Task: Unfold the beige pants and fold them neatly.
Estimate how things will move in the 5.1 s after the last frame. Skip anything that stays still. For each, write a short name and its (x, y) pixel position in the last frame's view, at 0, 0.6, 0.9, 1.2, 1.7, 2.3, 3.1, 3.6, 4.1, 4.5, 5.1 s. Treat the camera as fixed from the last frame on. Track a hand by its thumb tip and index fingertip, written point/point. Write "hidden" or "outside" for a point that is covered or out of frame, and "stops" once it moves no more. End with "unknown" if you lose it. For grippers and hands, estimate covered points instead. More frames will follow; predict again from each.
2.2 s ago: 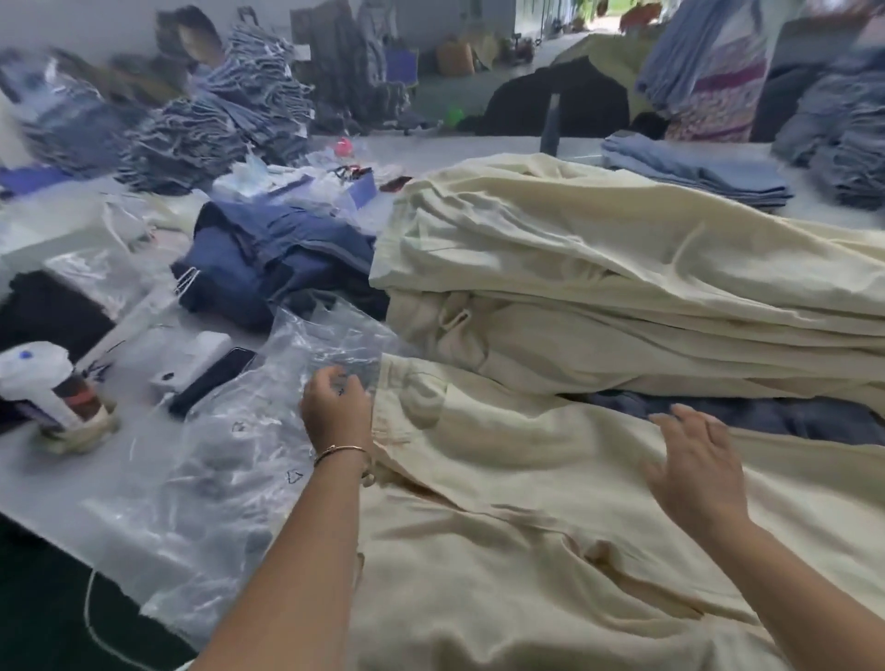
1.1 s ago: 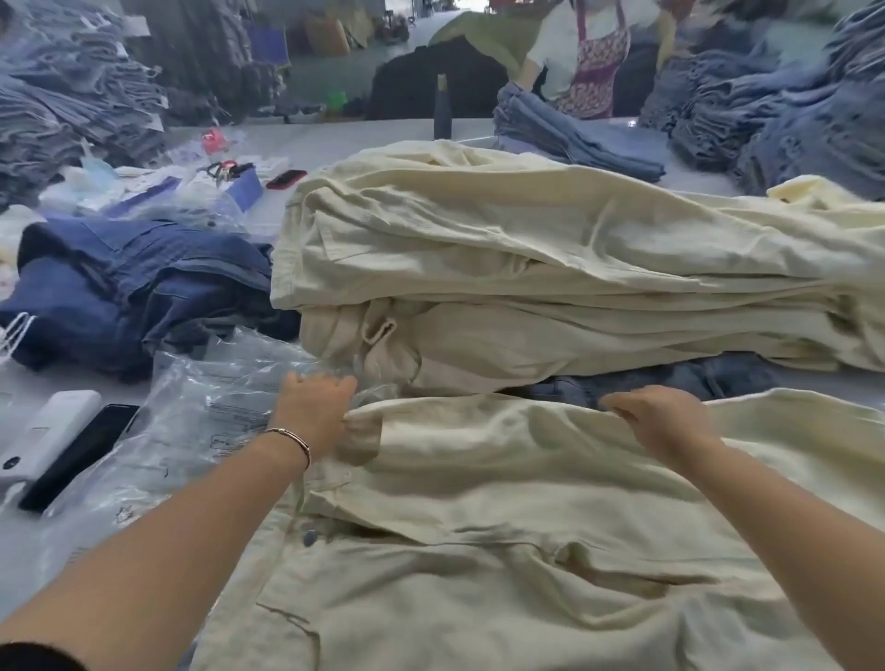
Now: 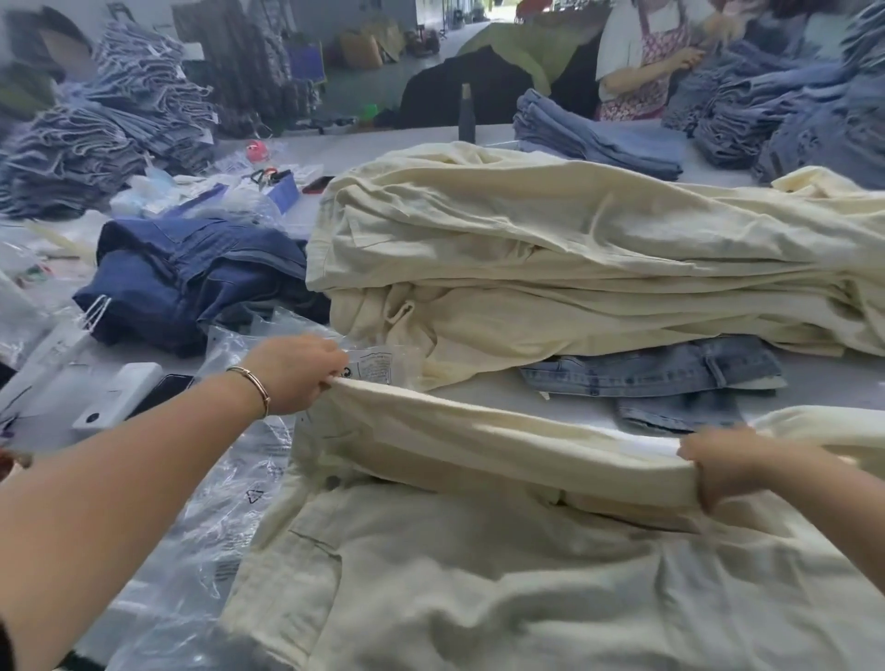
beige pants: (581, 526) (590, 611) (606, 633) (619, 654) (614, 638) (602, 507) (657, 524) (745, 552) (840, 563) (882, 548) (747, 513)
left hand: (328, 375)/(330, 376) (241, 545)/(256, 528) (232, 631)/(251, 596) (238, 598)/(243, 580) (245, 660)/(277, 625) (274, 539)/(306, 509) (733, 462)/(734, 458) outside/(830, 444) outside outside outside
right hand: (701, 500)/(689, 478) (741, 609)/(777, 612) outside outside outside (658, 541)/(648, 499) outside outside outside outside outside

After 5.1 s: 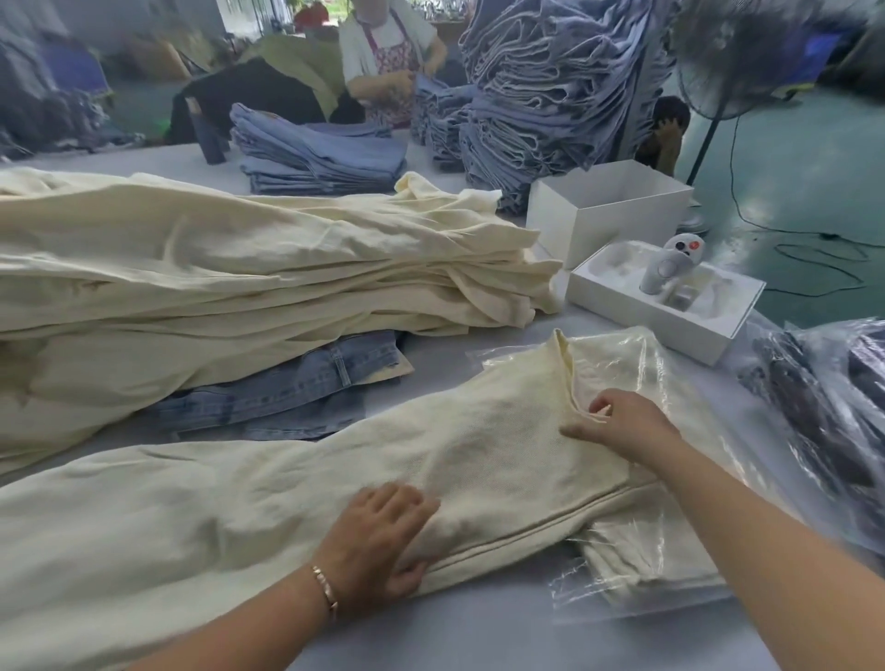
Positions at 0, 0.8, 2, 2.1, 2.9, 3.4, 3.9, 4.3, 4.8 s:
beige pants: (290, 519) (316, 525) (329, 498) (319, 498) (102, 562) (97, 558) (117, 559) (151, 563) (150, 555)
left hand: (428, 570)/(436, 513) (330, 441)/(333, 414) (432, 456)/(425, 425) (428, 469)/(425, 437) (156, 483)/(230, 504) (187, 502)/(181, 502) (93, 537)/(79, 533) outside outside
right hand: (563, 421)/(590, 421) (631, 462)/(647, 458) (639, 447)/(648, 447) (638, 436)/(638, 432) (160, 528)/(182, 533) (320, 484)/(339, 428) (302, 489)/(330, 441) (151, 546)/(171, 482) (154, 554)/(171, 493)

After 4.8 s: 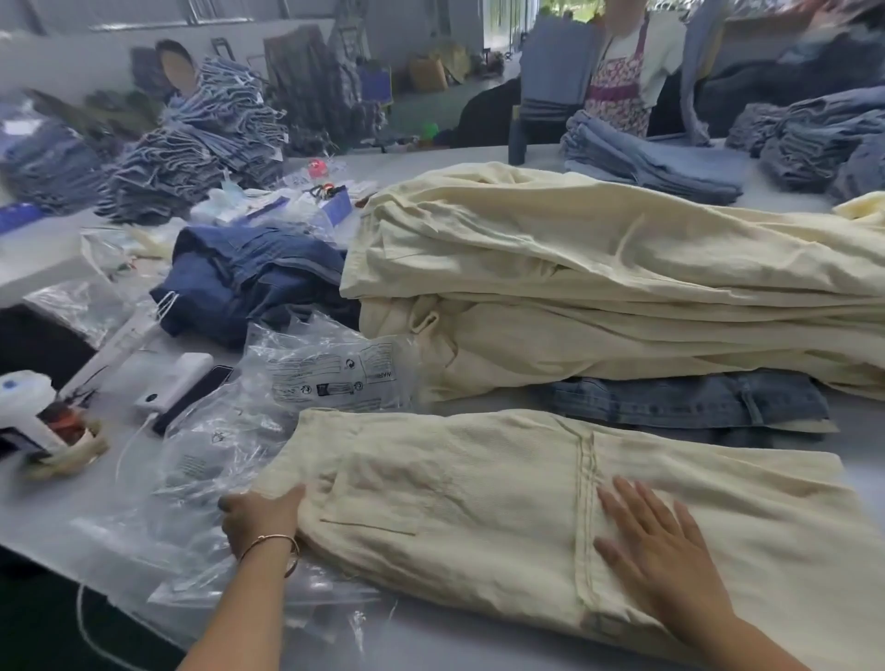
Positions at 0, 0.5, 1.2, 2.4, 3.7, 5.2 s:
beige pants: (539, 519) (631, 532) (737, 561) (729, 528) (737, 577) (689, 517)
clear printed plastic bag: (270, 436) (270, 436) (270, 436) (270, 436) (343, 467) (370, 469)
left hand: (310, 487)/(246, 510) (443, 383)/(445, 385) (624, 489)/(608, 447) (620, 446)/(544, 411) (433, 591)/(437, 560) (453, 494)/(453, 497)
right hand: (596, 532)/(603, 478) (623, 489)/(625, 458) (881, 559)/(870, 527) (847, 546)/outside outside/(563, 551) (667, 514)/(661, 416)

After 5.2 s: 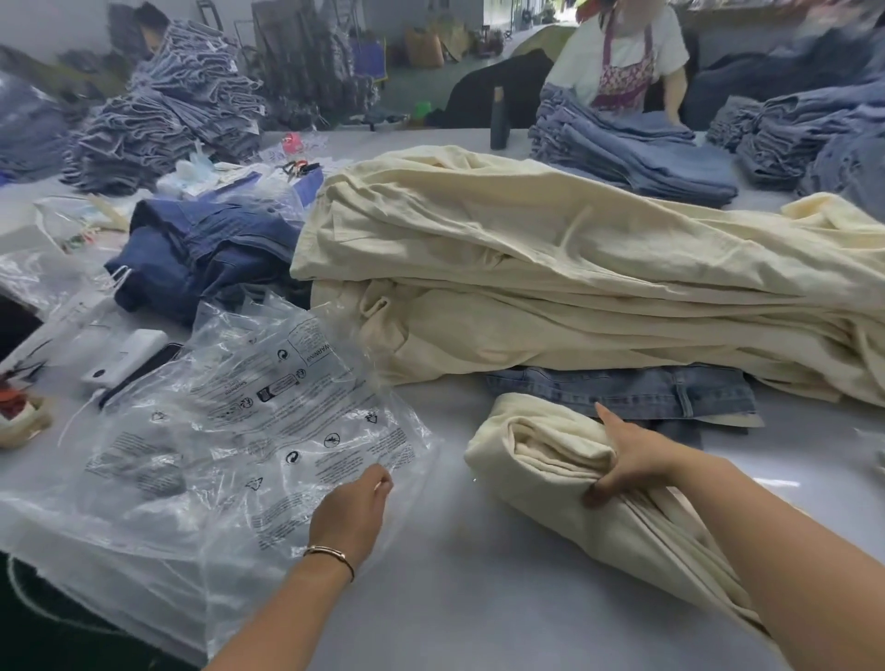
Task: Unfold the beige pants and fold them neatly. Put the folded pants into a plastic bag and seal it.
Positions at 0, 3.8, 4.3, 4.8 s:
beige pants: (608, 505) hidden (639, 485) (638, 498)
clear printed plastic bag: (297, 450) (661, 484) (661, 498) (663, 513)
left hand: (385, 477)/(386, 480) (513, 566)/(497, 574) (531, 625)/(552, 595) (569, 669)/(614, 582)

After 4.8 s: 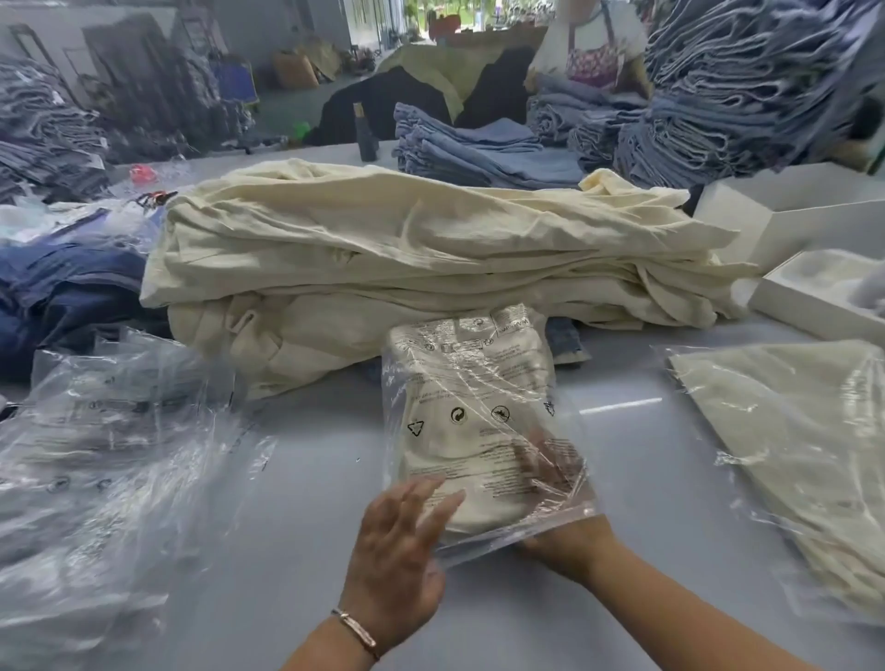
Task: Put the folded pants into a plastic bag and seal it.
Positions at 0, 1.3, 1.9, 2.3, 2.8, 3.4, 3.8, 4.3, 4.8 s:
beige pants: (473, 429) (513, 471) (497, 478) (500, 482) (524, 485) (517, 477) (512, 477) (500, 481) (734, 422)
clear printed plastic bag: (481, 432) (514, 476) (497, 492) (502, 498) (538, 506) (531, 496) (517, 489) (499, 482) (744, 412)
left hand: (435, 584)/(460, 501) (448, 595)/(456, 526) (357, 610)/(356, 607) outside (667, 630)/(679, 637) (411, 630)/(417, 635) (335, 572)/(343, 595) (459, 461)/(443, 474) (682, 401)/(658, 370)
right hand: (499, 522)/(497, 468) (648, 590)/(659, 543) (654, 612)/(659, 617) (659, 630)/(655, 633) (673, 632)/(669, 635) (690, 595)/(689, 594) (671, 567)/(694, 578) (541, 503)/(566, 506) (804, 427)/(834, 417)

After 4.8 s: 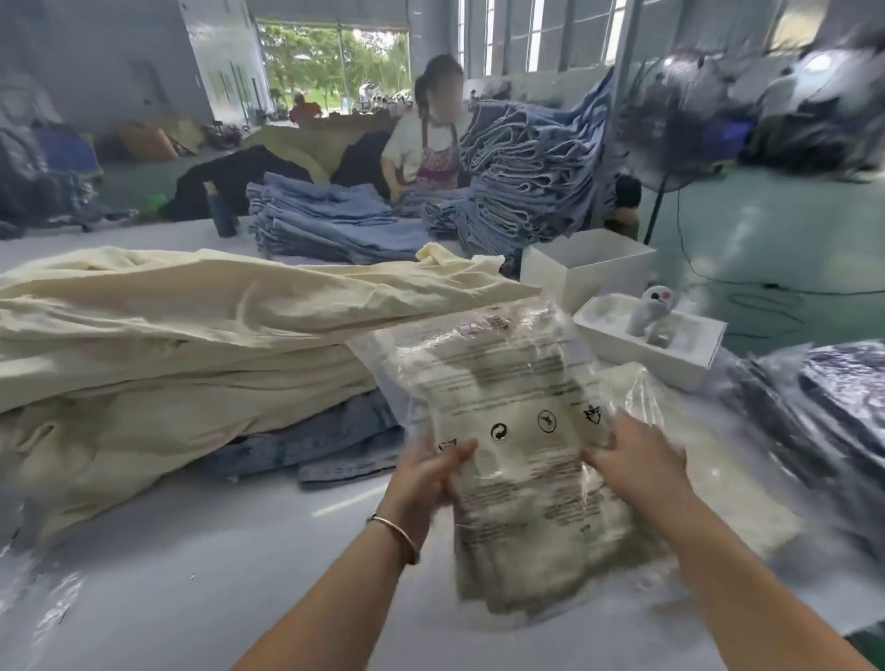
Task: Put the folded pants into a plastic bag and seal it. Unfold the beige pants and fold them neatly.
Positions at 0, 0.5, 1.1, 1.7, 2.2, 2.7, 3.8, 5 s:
beige pants: (519, 457) (650, 423) (643, 414) hidden hidden hidden (542, 433) hidden
clear printed plastic bag: (512, 450) (660, 420) (644, 410) hidden hidden hidden (542, 433) hidden
beige pants: (235, 311) (235, 311) (235, 311) (235, 311) (231, 317) (246, 377) (268, 519) (77, 602)
left hand: (476, 447)/(466, 420) (583, 476)/(570, 468) (488, 452)/(490, 451) (94, 400)/(92, 394) (8, 349)/(8, 343) (60, 386)/(68, 397) outside outside
right hand: (577, 448)/(596, 435) (634, 426)/(635, 388) (564, 413)/(565, 403) (192, 335)/(203, 273) (143, 272)/(163, 279) unknown

